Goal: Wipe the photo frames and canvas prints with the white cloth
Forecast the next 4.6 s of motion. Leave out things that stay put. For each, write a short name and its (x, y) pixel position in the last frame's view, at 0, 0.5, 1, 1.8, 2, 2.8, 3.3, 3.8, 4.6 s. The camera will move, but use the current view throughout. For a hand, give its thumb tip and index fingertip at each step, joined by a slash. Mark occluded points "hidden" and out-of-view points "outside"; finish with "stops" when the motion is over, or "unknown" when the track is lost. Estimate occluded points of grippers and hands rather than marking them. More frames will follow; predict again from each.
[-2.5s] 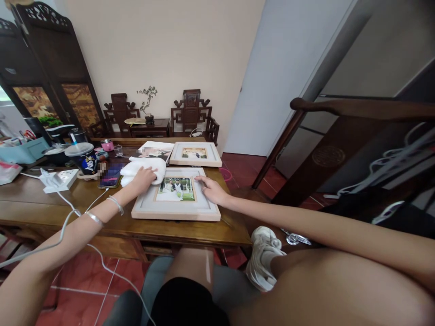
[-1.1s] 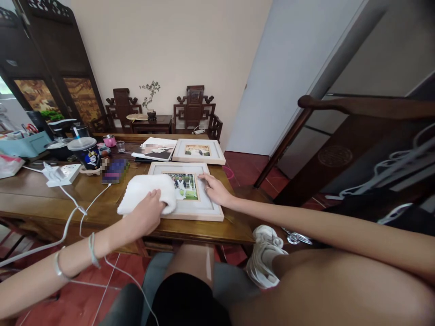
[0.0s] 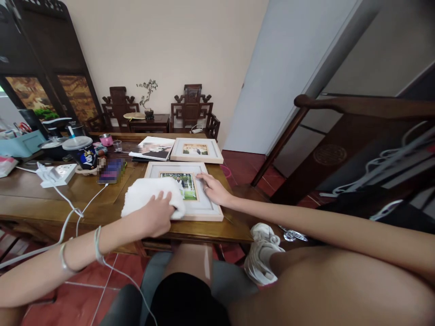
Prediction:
white cloth: (153, 197) (163, 168) (167, 193) (173, 178) (176, 195) (177, 177) (183, 178) (185, 196) (151, 169)
left hand: (164, 217)/(170, 212) (172, 183)/(180, 178) (179, 212)/(184, 209) (183, 194)/(189, 191) (186, 216)/(191, 214) (187, 195)/(192, 191) (195, 197)/(199, 192) (193, 217)/(200, 215) (159, 174)/(163, 176)
right hand: (205, 188)/(193, 178) (206, 188)/(193, 178) (205, 189)/(193, 179) (205, 188)/(194, 179) (205, 189)/(194, 180) (205, 186)/(195, 175) (207, 177)/(199, 170) (206, 177)/(199, 171) (202, 187)/(200, 171)

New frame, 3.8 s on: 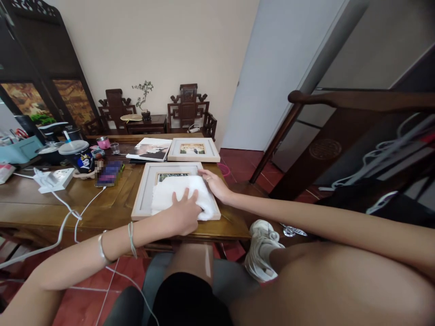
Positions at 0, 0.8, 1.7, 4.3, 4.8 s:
white cloth: (182, 197) (149, 170) (130, 185) (131, 198) (131, 198)
framed green garden wedding photo: (175, 188) (175, 188) (179, 187) (210, 133) (198, 148)
framed golden hall wedding photo: (192, 149) (192, 149) (192, 149) (191, 178) (194, 181)
left hand: (190, 216)/(198, 215) (156, 175)/(161, 176) (128, 202)/(143, 197) (184, 216)/(181, 208) (182, 216)/(180, 212)
right hand: (203, 176)/(196, 171) (200, 186)/(197, 170) (204, 190)/(205, 186) (231, 137)/(235, 131) (215, 151)/(218, 148)

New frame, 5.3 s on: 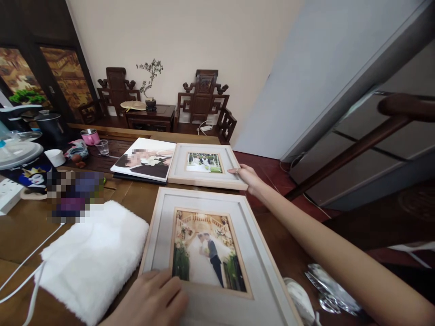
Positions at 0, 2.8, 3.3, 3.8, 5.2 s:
white cloth: (95, 255) (205, 210) (235, 204) (288, 193) (223, 198)
framed green garden wedding photo: (205, 164) (202, 176) stops
framed golden hall wedding photo: (207, 250) (179, 266) stops
left hand: (177, 313)/(175, 312) (255, 197)/(218, 215) outside/(238, 301) (144, 215)/(145, 194) (149, 227)/(159, 216)
right hand: (228, 172)/(230, 167) (198, 227)/(185, 193) (263, 197)/(264, 167) (304, 194)/(304, 165) (230, 224)/(211, 214)

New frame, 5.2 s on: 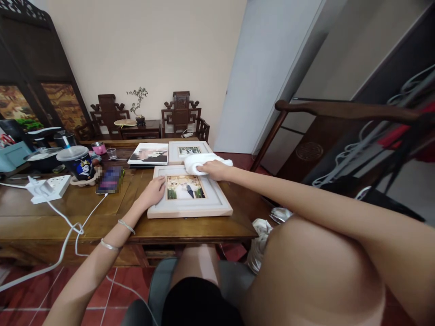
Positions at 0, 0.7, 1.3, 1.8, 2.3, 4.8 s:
white cloth: (205, 164) (206, 189) (213, 190) (189, 191) (209, 170) (179, 161)
right hand: (209, 172)/(199, 173) (209, 200)/(193, 204) (219, 198)/(206, 205) (187, 205)/(180, 208) (206, 182)/(199, 182) (177, 174)/(170, 171)

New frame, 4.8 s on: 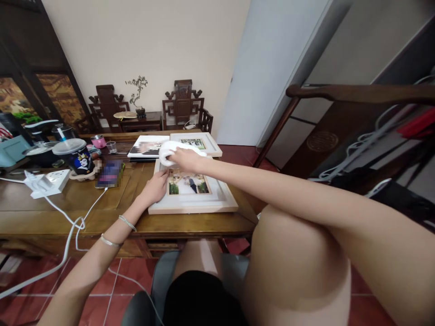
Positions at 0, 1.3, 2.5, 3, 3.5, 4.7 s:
white cloth: (180, 153) (224, 175) (224, 192) (211, 196) (223, 162) (184, 160)
right hand: (179, 167)/(171, 164) (224, 180)/(208, 183) (221, 208)/(212, 208) (204, 215)/(199, 216) (220, 175)/(213, 175) (187, 172)/(178, 169)

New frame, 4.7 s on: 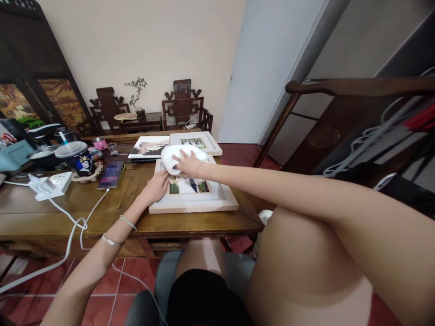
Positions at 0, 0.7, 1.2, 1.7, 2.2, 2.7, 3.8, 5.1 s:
white cloth: (184, 159) (215, 157) (232, 188) (213, 158) (218, 195) hidden (209, 153) (212, 174)
right hand: (187, 172)/(179, 169) (221, 166)/(210, 169) (226, 193)/(219, 198) (216, 169)/(209, 169) (212, 206)/(206, 208) unknown

